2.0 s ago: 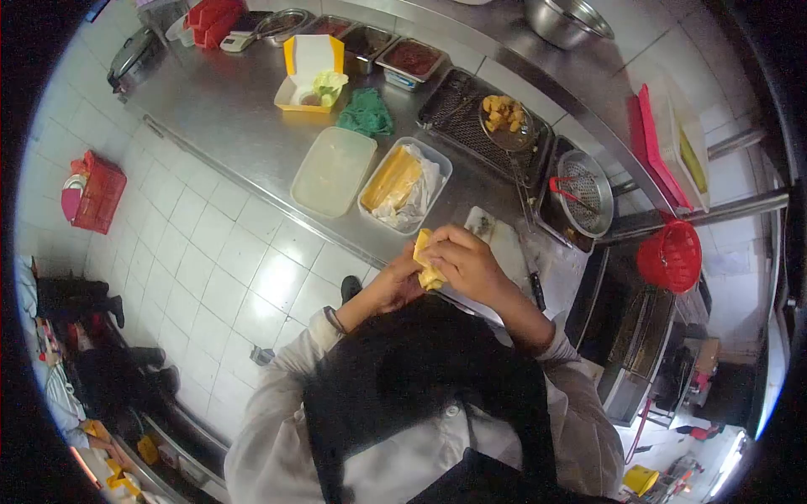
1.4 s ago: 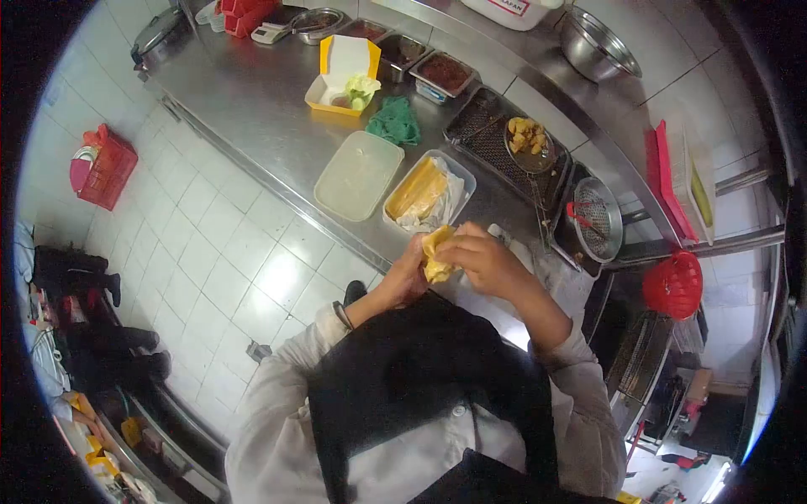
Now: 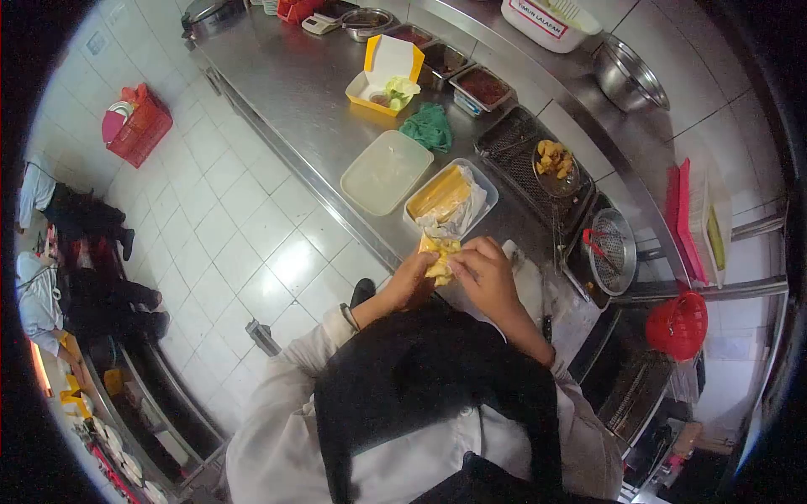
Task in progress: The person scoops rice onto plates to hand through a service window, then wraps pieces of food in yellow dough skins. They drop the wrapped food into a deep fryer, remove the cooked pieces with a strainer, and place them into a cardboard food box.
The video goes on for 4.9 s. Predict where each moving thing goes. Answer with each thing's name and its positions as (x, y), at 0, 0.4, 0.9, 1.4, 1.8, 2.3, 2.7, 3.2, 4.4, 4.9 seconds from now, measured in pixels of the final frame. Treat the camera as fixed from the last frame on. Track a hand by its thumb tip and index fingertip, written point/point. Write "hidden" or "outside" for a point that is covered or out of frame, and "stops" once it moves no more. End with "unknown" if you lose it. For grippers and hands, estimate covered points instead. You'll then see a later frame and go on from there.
food wrapped in yellow dough skins: (439, 258) (430, 259) (407, 253) (383, 238) (373, 217) (359, 225) (363, 218) (355, 204) (344, 219) (358, 229)
single yellow dough skin: hidden hidden hidden hidden hidden hidden hidden (466, 195) (360, 202) (373, 221)
left hand: (437, 252)/(449, 247) (427, 252)/(434, 239) (399, 263)/(411, 241) (359, 258)/(377, 235) (374, 253)/(375, 234) (345, 230)/(360, 212) (350, 205)/(370, 208) (342, 195)/(358, 198) (331, 203)/(346, 202) (347, 214)/(371, 222)
right hand: (461, 264)/(461, 257) (450, 275)/(442, 266) (436, 256)/(433, 250) (428, 253)/(422, 242) (414, 242)/(402, 230) (443, 216)/(445, 202) (452, 231)/(456, 224) (473, 202)/(475, 198) (351, 216)/(354, 198) (367, 217)/(367, 210)

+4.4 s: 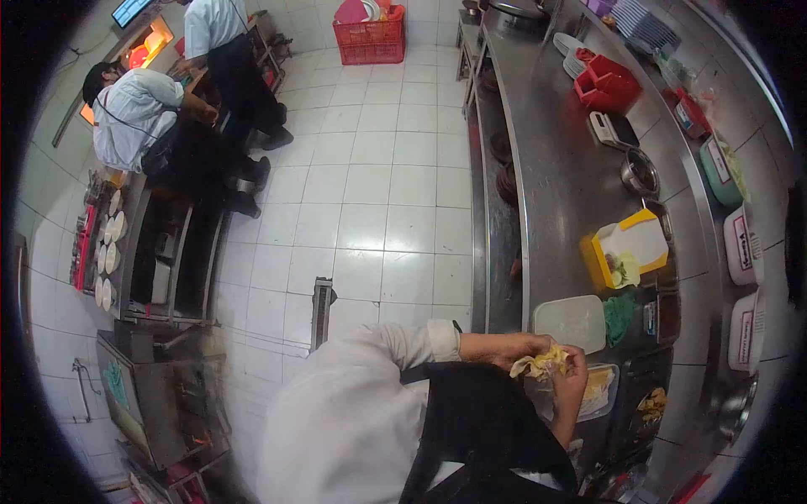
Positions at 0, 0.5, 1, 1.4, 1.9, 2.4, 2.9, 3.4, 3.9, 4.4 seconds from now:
food wrapped in yellow dough skins: (545, 363) (543, 375) (528, 379) (495, 392) (433, 482) outside outside outside outside outside
single yellow dough skin: (564, 359) (556, 377) (534, 397) (488, 414) (411, 497) outside outside hidden hidden hidden
left hand: (554, 350)/(561, 357) (549, 360)/(553, 376) (532, 370)/(538, 384) (502, 387)/(491, 402) (441, 482)/(432, 490) outside outside outside outside outside
right hand: (549, 363)/(561, 350) (555, 371)/(559, 364) (539, 394)/(540, 389) (489, 406)/(498, 412) (419, 503)/(423, 503) outside outside outside outside outside

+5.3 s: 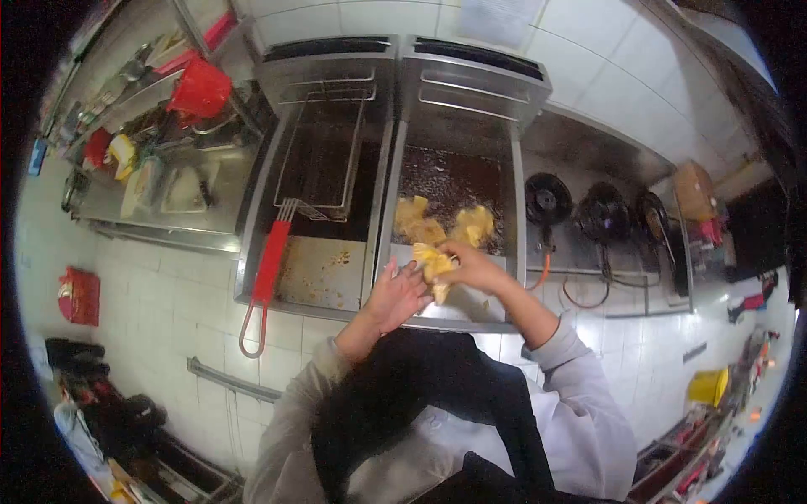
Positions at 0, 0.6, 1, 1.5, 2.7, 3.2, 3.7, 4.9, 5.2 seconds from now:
translucent plastic lid: (123, 204) (123, 204) (123, 204) (123, 204) (127, 195) (95, 206) (146, 170) (162, 176) (162, 184)
plastic container of dough skins: (148, 180) (148, 180) (148, 180) (148, 180) (148, 180) (148, 180) (148, 180) (162, 180) (162, 188)
left hand: (393, 258)/(427, 262) (331, 350)/(346, 338) (267, 388)/(276, 372) (216, 416)/(221, 405) (110, 322)/(116, 317) (107, 247)/(110, 244) (136, 191)/(144, 193) (152, 191)/(156, 184) (158, 202)/(162, 195)
right hand: (437, 279)/(441, 254) (458, 190)/(460, 178) (400, 114)/(397, 89) (180, 319)/(167, 300) (140, 214)/(136, 206) (108, 190)/(107, 184) (172, 147)/(174, 143) (176, 200)/(190, 200) (166, 198)/(179, 199)

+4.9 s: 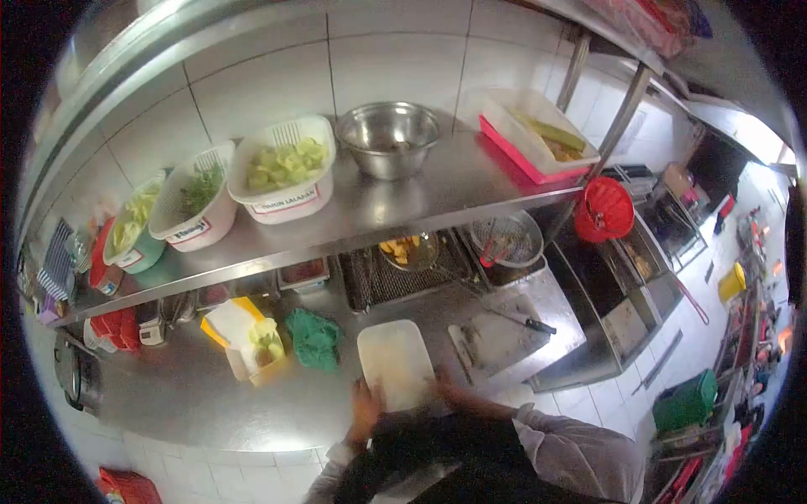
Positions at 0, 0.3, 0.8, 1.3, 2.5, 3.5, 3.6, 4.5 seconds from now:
translucent plastic lid: (396, 364) (405, 374) (431, 393) (495, 317) (482, 146) stops
plastic container of dough skins: (396, 369) (404, 379) (431, 399) (494, 323) (478, 158) stops
long-handled wire strainer: (409, 248) (409, 248) (409, 248) (409, 248) (409, 253) (248, 337) (247, 338) (239, 336)
golden fried food pieces: (401, 247) (401, 247) (401, 247) (401, 247) (401, 251) (243, 334) (243, 335) (237, 360)
left hand: (381, 392)/(374, 379) (386, 401)/(380, 389) (408, 422)/(397, 406) (449, 387)/(424, 346) (370, 446)/(356, 434) (239, 369)/(241, 368) (239, 371)/(241, 369) (228, 366)/(232, 361)
right hand: (423, 383)/(428, 374) (423, 387)/(429, 380) (453, 420)/(448, 415) (523, 370)/(515, 354) (469, 296)/(461, 303) (321, 400)/(322, 400) (319, 399)/(321, 400) (324, 406)/(322, 394)

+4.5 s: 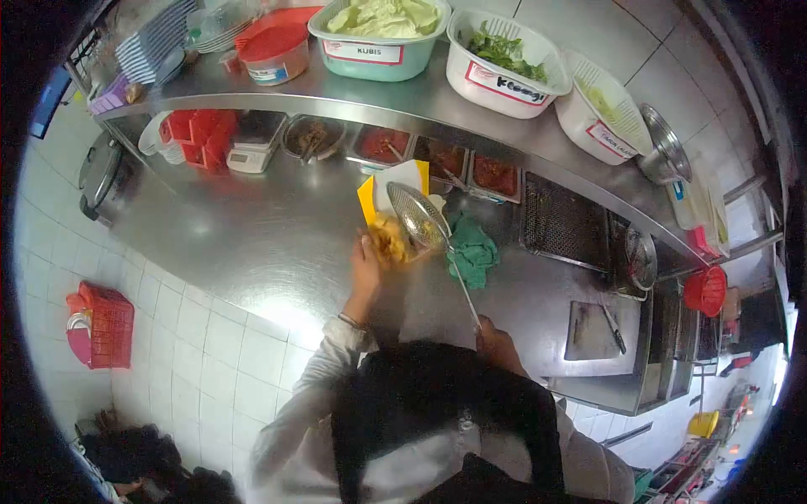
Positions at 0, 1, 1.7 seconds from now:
long-handled wire strainer: (419, 215) (592, 229) (583, 220)
left hand: (368, 240)/(366, 234) (391, 250)/(370, 234) (365, 248)/(350, 234)
right hand: (481, 331)/(482, 317) (574, 286)/(571, 288) (533, 233)/(550, 226)

